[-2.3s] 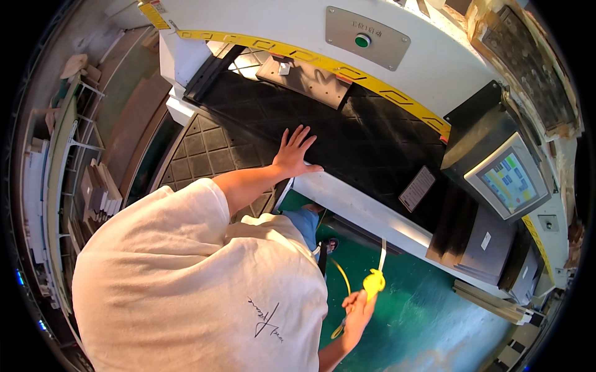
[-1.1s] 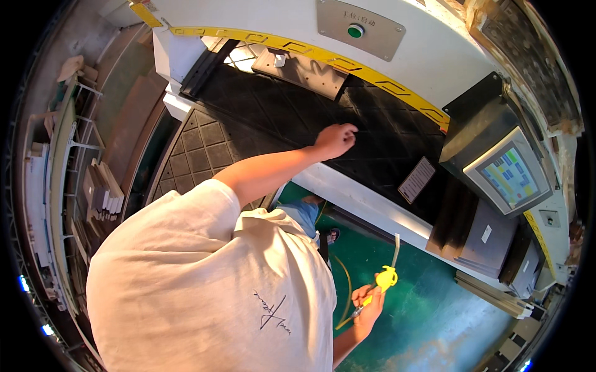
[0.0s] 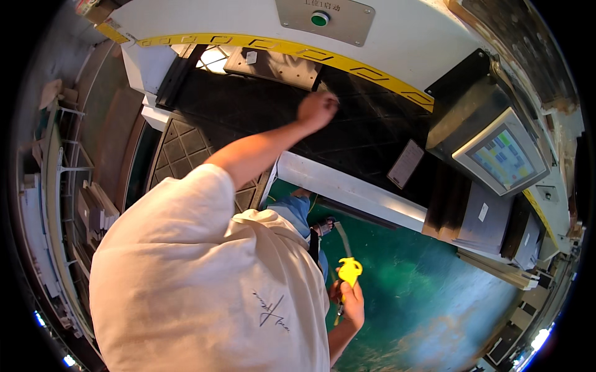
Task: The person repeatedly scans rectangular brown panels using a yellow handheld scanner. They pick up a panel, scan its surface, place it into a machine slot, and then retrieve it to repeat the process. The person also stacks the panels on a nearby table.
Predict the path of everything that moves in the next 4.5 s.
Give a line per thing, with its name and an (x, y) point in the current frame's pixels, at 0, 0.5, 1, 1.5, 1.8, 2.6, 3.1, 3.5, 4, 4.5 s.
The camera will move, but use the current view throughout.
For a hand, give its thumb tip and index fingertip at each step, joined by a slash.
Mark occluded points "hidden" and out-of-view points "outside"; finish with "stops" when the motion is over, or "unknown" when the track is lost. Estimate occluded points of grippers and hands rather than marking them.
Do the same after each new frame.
yellow air blow gun: (349, 272) (376, 231) (323, 200) (331, 123) (282, 155) (308, 151) (314, 188) (322, 193) (322, 181) (305, 153)
brown drilled panel with white label: (274, 67) (274, 67) (277, 107) (277, 129) (278, 128) (279, 131) (268, 101) (271, 84) (276, 70) (277, 66)
left hand: (337, 104)/(336, 103) (279, 92)/(267, 70) (279, 155)/(278, 133) (228, 128)/(225, 118) (227, 130)/(223, 118) (239, 168)/(240, 128) (277, 165)/(267, 134) (288, 113)/(257, 91) (291, 85)/(263, 65) (291, 85)/(263, 70)
right hand: (352, 277)/(346, 266) (368, 242)/(361, 225) (335, 210)/(311, 224) (328, 131)/(321, 132) (295, 157)/(291, 163) (317, 156)/(313, 160) (310, 203)/(303, 195) (316, 211)/(310, 198) (314, 205)/(306, 187) (285, 182)/(283, 159)

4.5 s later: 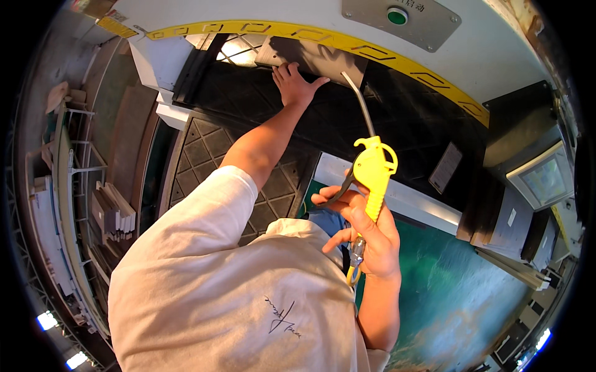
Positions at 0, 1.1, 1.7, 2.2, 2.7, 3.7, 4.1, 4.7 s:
yellow air blow gun: (373, 170) (405, 117) (362, 201) (381, 242) (414, 249) (389, 288) (392, 287) (396, 280)
left hand: (325, 80)/(294, 63) (327, 80)/(298, 65) (325, 80)/(296, 65) (334, 113)/(335, 128) (432, 165)/(427, 158) (434, 168)/(430, 159) (431, 172)/(429, 159) (435, 162)/(429, 157)
right hand: (355, 206)/(345, 175) (360, 163)/(369, 120) (356, 214)/(347, 210) (382, 253)/(372, 247) (400, 269)/(401, 241) (381, 298)/(382, 287) (379, 300)/(379, 291) (385, 295)/(386, 283)

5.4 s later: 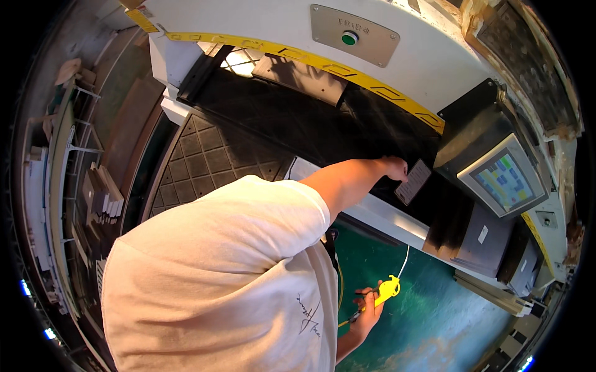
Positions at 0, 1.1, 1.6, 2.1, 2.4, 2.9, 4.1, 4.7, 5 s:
yellow air blow gun: (388, 289) (374, 289) (369, 297) (378, 310) (383, 310) (351, 303) (363, 289) (350, 212) (335, 210)
brown drilled panel with white label: (300, 79) (300, 79) (300, 79) (300, 79) (300, 79) (300, 79) (300, 79) (301, 84) (292, 119)
left hand: (405, 181)/(402, 176) (403, 181)/(401, 175) (402, 181)/(400, 174) (402, 181)/(400, 174) (402, 182)/(400, 175) (400, 188)/(399, 175) (341, 138)/(340, 134) (296, 109)/(291, 88) (287, 173)/(291, 151)
right hand: (368, 292)/(377, 280) (359, 294)/(366, 281) (352, 302)/(358, 288) (357, 314)/(364, 300) (361, 311)/(368, 300) (336, 312)/(339, 301) (347, 296)/(349, 283) (357, 229)/(340, 215) (340, 221)/(331, 216)

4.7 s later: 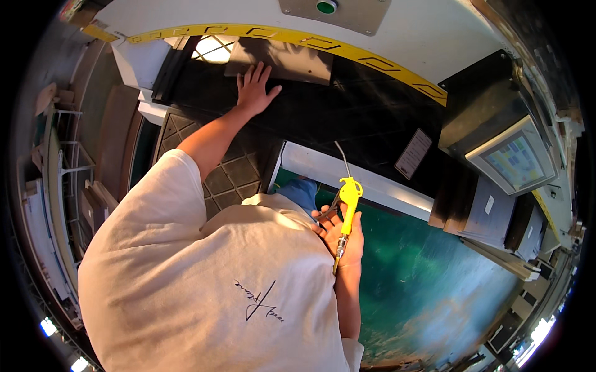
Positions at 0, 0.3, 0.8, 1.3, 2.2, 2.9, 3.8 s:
yellow air blow gun: (350, 194) (334, 194) (319, 134) (306, 135) (313, 225) (287, 194) (378, 271)
brown drilled panel with white label: (279, 60) (274, 102) (275, 145) (274, 146) (276, 146) (277, 146) (398, 212)
left hand: (278, 89)/(269, 67) (278, 159)/(278, 135) (227, 151)/(222, 137) (226, 156)/(224, 138) (229, 144)/(227, 135) (232, 144)/(230, 137) (356, 183)/(357, 172)
right hand: (360, 211)/(340, 199) (341, 205)/(330, 200) (313, 148)/(311, 145) (309, 148)/(308, 142) (320, 241)/(324, 224) (281, 204)/(281, 200) (359, 266)/(360, 273)

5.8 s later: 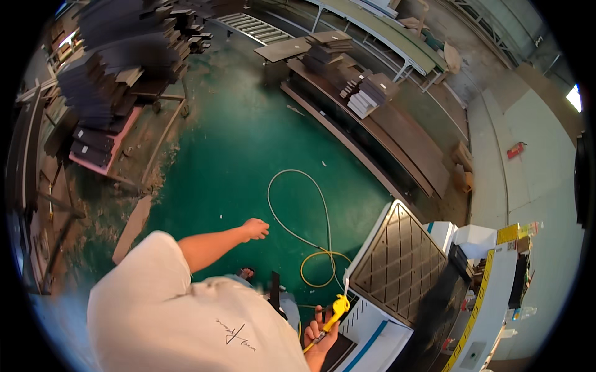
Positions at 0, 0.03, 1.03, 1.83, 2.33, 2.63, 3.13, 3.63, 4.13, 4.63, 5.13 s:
yellow air blow gun: (339, 308) (335, 298) (396, 136) (392, 107) (392, 110) (398, 126) (381, 178) (368, 248) (370, 287) (392, 311) (399, 348)
stack of brown panels: (374, 92) (374, 92) (374, 92) (371, 99) (372, 99) (381, 119) (390, 175) (387, 221) (397, 240) (401, 225) (401, 225)
brown drilled panel with white label: (378, 87) (378, 87) (378, 87) (374, 93) (377, 92) (391, 110) (404, 165) (402, 216) (407, 237) (404, 279) (419, 326)
left hand: (268, 222)/(268, 228) (269, 215)/(270, 222) (340, 89)/(338, 94) (370, 74)/(365, 83) (371, 74)/(366, 81) (389, 95)/(383, 105) (425, 156)/(418, 169) (424, 207)/(415, 214) (429, 217)/(434, 213) (423, 263)/(430, 261) (408, 314)/(418, 307)
right hand: (337, 320)/(329, 308) (338, 311)/(326, 301) (391, 138)/(390, 136) (389, 101)/(386, 108) (386, 103)/(385, 108) (396, 115)/(391, 129) (388, 167)/(381, 180) (376, 242)/(369, 237) (380, 273)/(374, 275) (391, 294)/(388, 295) (401, 334)/(398, 334)

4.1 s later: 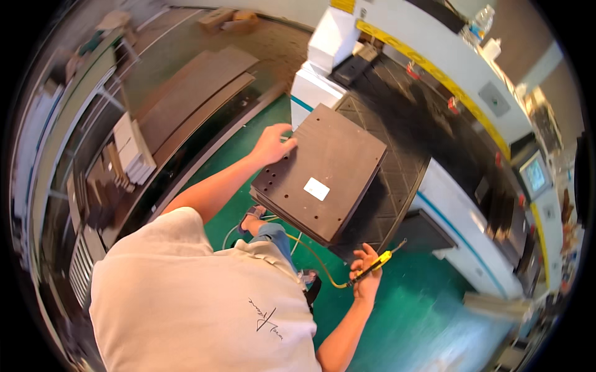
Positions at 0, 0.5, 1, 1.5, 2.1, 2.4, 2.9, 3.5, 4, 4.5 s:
yellow air blow gun: (381, 260) (412, 216) (448, 178) (468, 201) (456, 198) (451, 156) (427, 139) (452, 151) (460, 204) (452, 178)
stack of brown panels: (319, 179) (300, 176) stops
brown drilled panel with white label: (319, 172) (396, 200) (449, 150) (441, 144) (441, 139) (440, 134) (435, 133) (434, 135) (441, 137) (459, 117)
left hand: (296, 139)/(289, 123) (365, 170)/(363, 153) (419, 180)/(413, 162) (403, 172)/(394, 152) (410, 175)/(395, 150) (407, 154)/(392, 134) (400, 133)/(387, 117) (399, 132)/(390, 117) (419, 174)/(431, 153) (437, 116)/(427, 105)
right hand: (368, 249)/(366, 242) (393, 218)/(392, 216) (434, 173)/(432, 176) (464, 211)/(454, 209) (465, 200)/(460, 207) (454, 163)/(448, 169) (438, 138)/(432, 144) (460, 155)/(454, 161) (469, 210)/(462, 213) (462, 185)/(454, 186)

